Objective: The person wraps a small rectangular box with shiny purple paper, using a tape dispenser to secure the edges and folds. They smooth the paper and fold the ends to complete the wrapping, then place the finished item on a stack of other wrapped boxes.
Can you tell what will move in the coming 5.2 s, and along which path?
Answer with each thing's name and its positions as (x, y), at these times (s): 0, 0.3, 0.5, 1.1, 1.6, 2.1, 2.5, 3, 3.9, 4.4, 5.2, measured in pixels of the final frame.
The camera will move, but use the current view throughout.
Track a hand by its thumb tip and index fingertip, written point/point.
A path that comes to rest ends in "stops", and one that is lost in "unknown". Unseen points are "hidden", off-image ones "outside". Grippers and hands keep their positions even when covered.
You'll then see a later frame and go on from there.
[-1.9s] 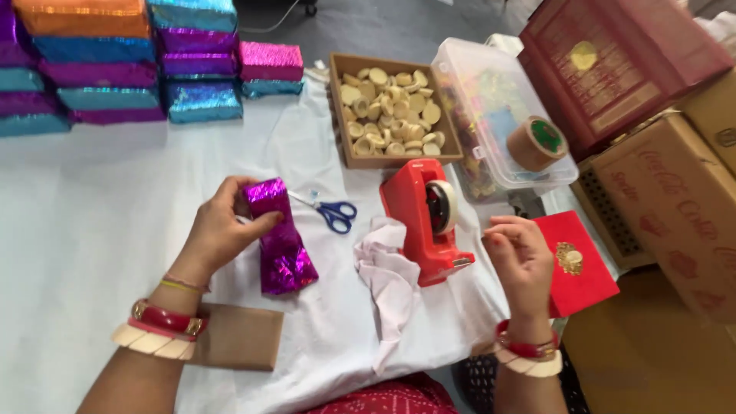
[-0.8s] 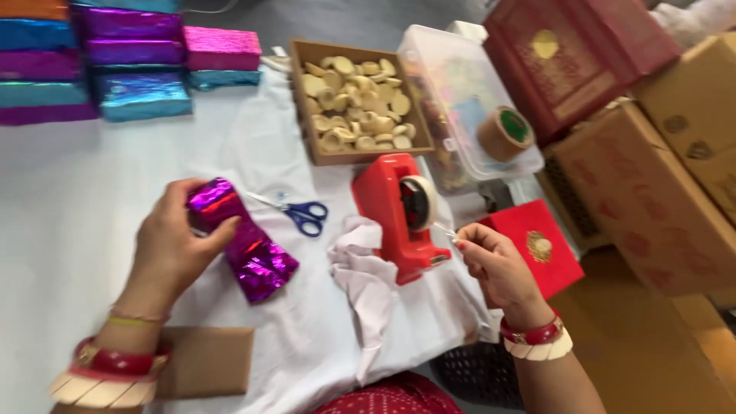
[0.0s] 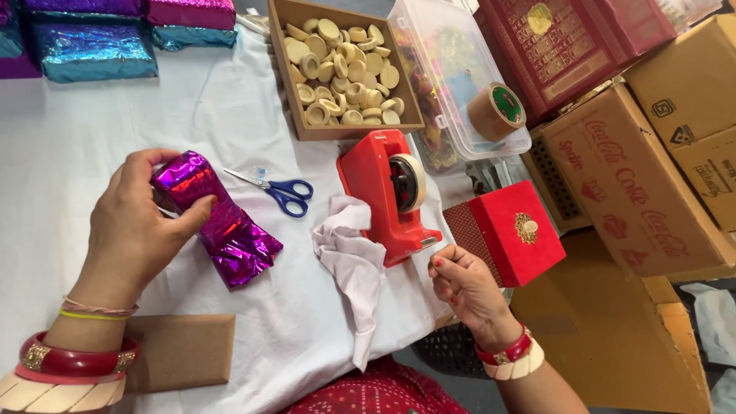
small box wrapped in shiny purple paper: (214, 216) (212, 218) (218, 219) (229, 221) (213, 217) (219, 221) (226, 225) (224, 226) (230, 205) (264, 241) (265, 212)
piece of clear tape: (435, 253) (424, 255) (422, 255) (417, 261) (336, 236) (223, 201) (230, 210) (227, 221) hidden hidden hidden
left hand: (209, 200)/(170, 159) (204, 201)/(164, 152) (208, 199)/(170, 154) (217, 200)/(197, 168) (208, 200)/(187, 162) (214, 201)/(196, 176) (222, 210)/(193, 189) (214, 209)/(191, 183) (212, 215)/(192, 165) (245, 281)/(249, 224) (256, 246)/(244, 205)
right hand: (439, 258)/(438, 262) (430, 256)/(428, 260) (432, 255)/(429, 262) (422, 264)/(427, 268) (275, 252)/(279, 254) (236, 205)/(234, 210) (238, 207)/(248, 216) (235, 217)/(258, 220) (260, 221)/(246, 194) (296, 209)/(285, 201) (310, 206)/(301, 182)

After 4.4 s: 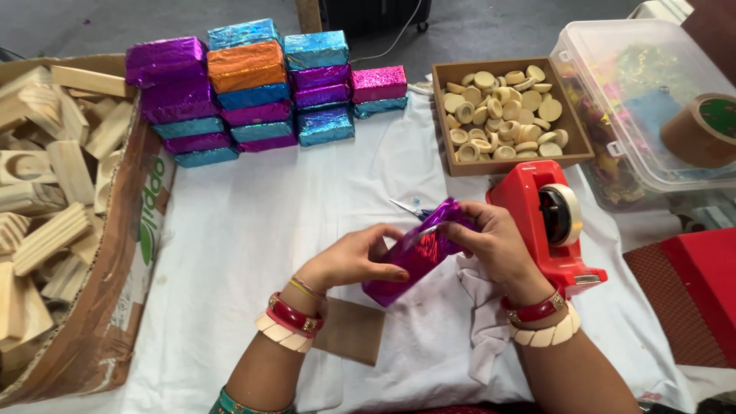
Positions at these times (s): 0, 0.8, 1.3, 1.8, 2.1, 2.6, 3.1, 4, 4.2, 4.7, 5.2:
small box wrapped in shiny purple paper: (417, 253) (418, 228) (418, 222) (418, 218) (422, 231) (403, 232) (412, 238) (426, 244) (432, 241) (427, 263) (398, 276)
left hand: (401, 281)/(408, 239) (410, 254)/(404, 222) (410, 247)/(400, 216) (411, 240)/(401, 212) (410, 240)/(408, 219) (399, 230)/(399, 210) (406, 244)/(412, 223) (419, 240)/(416, 227) (435, 262)/(421, 220) (410, 265)/(410, 218) (399, 280)/(407, 239)
right hand: (445, 229)/(437, 223) (454, 225)/(448, 206) (449, 199)/(457, 193) (434, 228)/(437, 178) (455, 216)/(455, 202) (443, 229)/(435, 187) (453, 213)/(452, 205) (439, 238)/(449, 207) (451, 225)/(456, 213) (462, 270)/(477, 198) (433, 281)/(421, 252)

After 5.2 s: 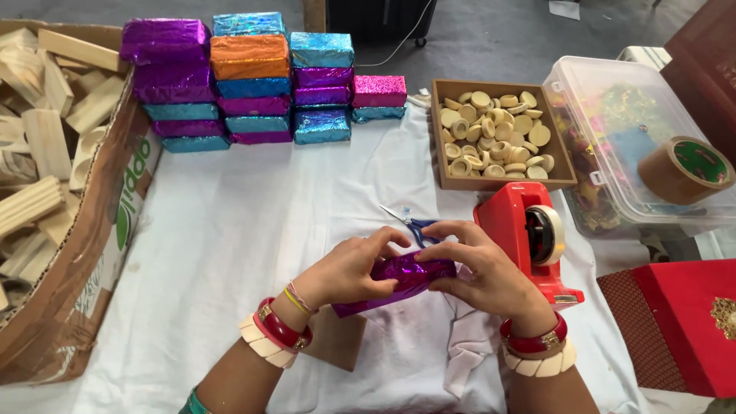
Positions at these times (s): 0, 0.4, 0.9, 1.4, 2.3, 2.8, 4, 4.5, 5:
small box wrapped in shiny purple paper: (394, 281) (391, 275) (391, 276) (397, 279) (412, 280) (396, 272) (400, 262) (408, 253) (406, 237)
left hand: (395, 285)/(406, 243) (390, 280)/(402, 244) (394, 285)/(412, 253) (419, 283)/(418, 256) (415, 265)/(427, 247) (399, 249)/(402, 237) (410, 245)/(406, 223) (408, 237)/(408, 220) (399, 219)/(397, 213)
right hand: (431, 289)/(421, 258) (435, 276)/(427, 247) (430, 281)/(425, 266) (439, 270)/(445, 262) (439, 259)/(434, 249) (444, 258)/(436, 248) (447, 236)/(457, 206) (428, 234)/(425, 227) (422, 236)/(433, 220)

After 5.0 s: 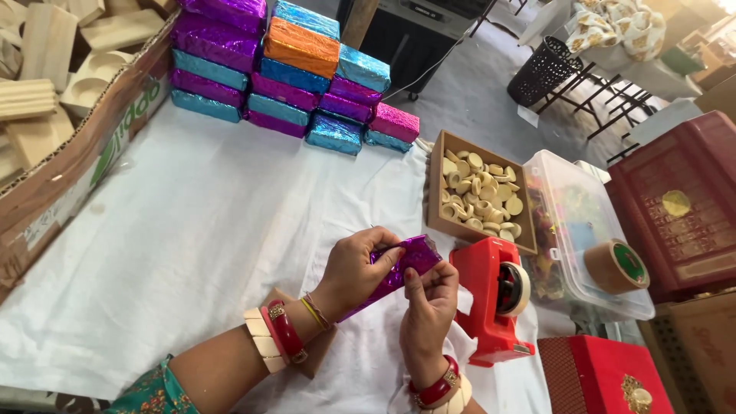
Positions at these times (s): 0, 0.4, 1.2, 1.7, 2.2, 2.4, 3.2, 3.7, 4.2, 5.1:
small box wrapped in shiny purple paper: (397, 269) (396, 266) (397, 268) (372, 287) (382, 295) (386, 300) (410, 292) (392, 293) (399, 290) (387, 283)
left hand: (400, 250)/(398, 244) (398, 250)/(396, 244) (399, 253)/(398, 247) (394, 256)/(396, 254) (406, 274)/(408, 265) (410, 280)/(412, 270) (420, 313)/(419, 281) (412, 291)/(415, 259) (408, 325)/(419, 261) (401, 274)/(395, 250)
right hand: (410, 272)/(423, 261) (407, 273)/(423, 275) (434, 279)/(436, 270) (403, 298)/(401, 282) (403, 310)/(411, 294) (402, 309)/(417, 292) (421, 292)/(438, 281) (420, 292)/(432, 256) (435, 273)/(440, 265) (401, 281)/(402, 275)

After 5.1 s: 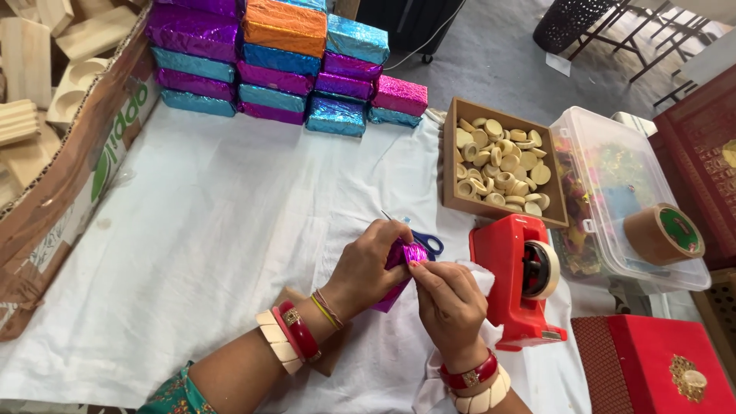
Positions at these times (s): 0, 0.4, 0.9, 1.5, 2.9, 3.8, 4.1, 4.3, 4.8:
small box wrapped in shiny purple paper: (399, 271) (414, 269) (425, 282) (427, 276) (415, 270) stops
left hand: (415, 261)/(406, 236) (428, 289)/(410, 240) (422, 267)/(438, 258) (421, 270)/(436, 260) (420, 262)/(417, 235) (424, 270)/(415, 253) (427, 272)/(418, 253) (426, 271)/(418, 251) (420, 263)/(423, 240)
right hand: (413, 270)/(413, 264) (451, 258)/(459, 254) (468, 261)/(472, 256) (449, 271)/(455, 267) (434, 271)/(438, 267) (440, 271)/(445, 267) (445, 266)/(450, 262) (445, 267)/(450, 263) (434, 269)/(437, 264)

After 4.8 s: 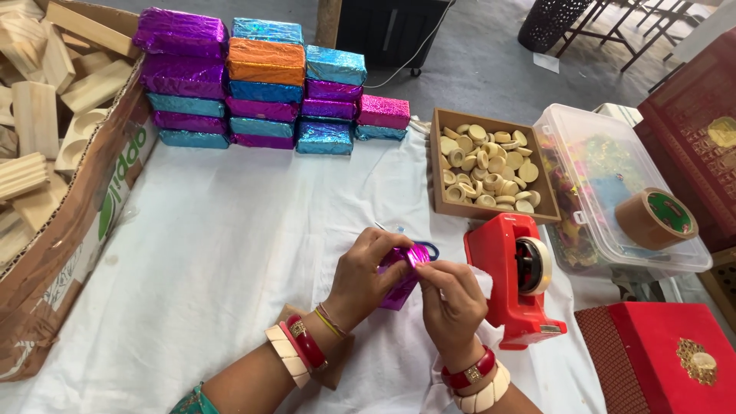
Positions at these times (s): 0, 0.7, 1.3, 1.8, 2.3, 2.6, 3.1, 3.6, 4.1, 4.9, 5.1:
small box wrapped in shiny purple paper: (401, 275) (392, 275) (380, 272) (375, 270) (388, 277) (391, 279) (389, 282) (415, 263) (409, 272) (398, 276) (395, 274)
left hand: (409, 264)/(408, 242) (390, 273)/(401, 245) (379, 232)/(393, 237) (376, 242)/(376, 229) (395, 260)/(385, 229) (389, 269)/(389, 229) (393, 284)/(394, 234) (402, 275)/(390, 211) (378, 265)/(385, 234) (392, 274)/(395, 245) (396, 276)/(393, 244)
right hand: (421, 268)/(423, 264) (406, 277)/(399, 264) (395, 277)/(381, 258) (420, 278)/(407, 266) (398, 277)/(403, 273) (405, 279)/(399, 279) (400, 284)/(413, 293) (410, 282)/(425, 251) (398, 282)/(401, 278) (409, 274)/(399, 258) (406, 272)/(396, 257)

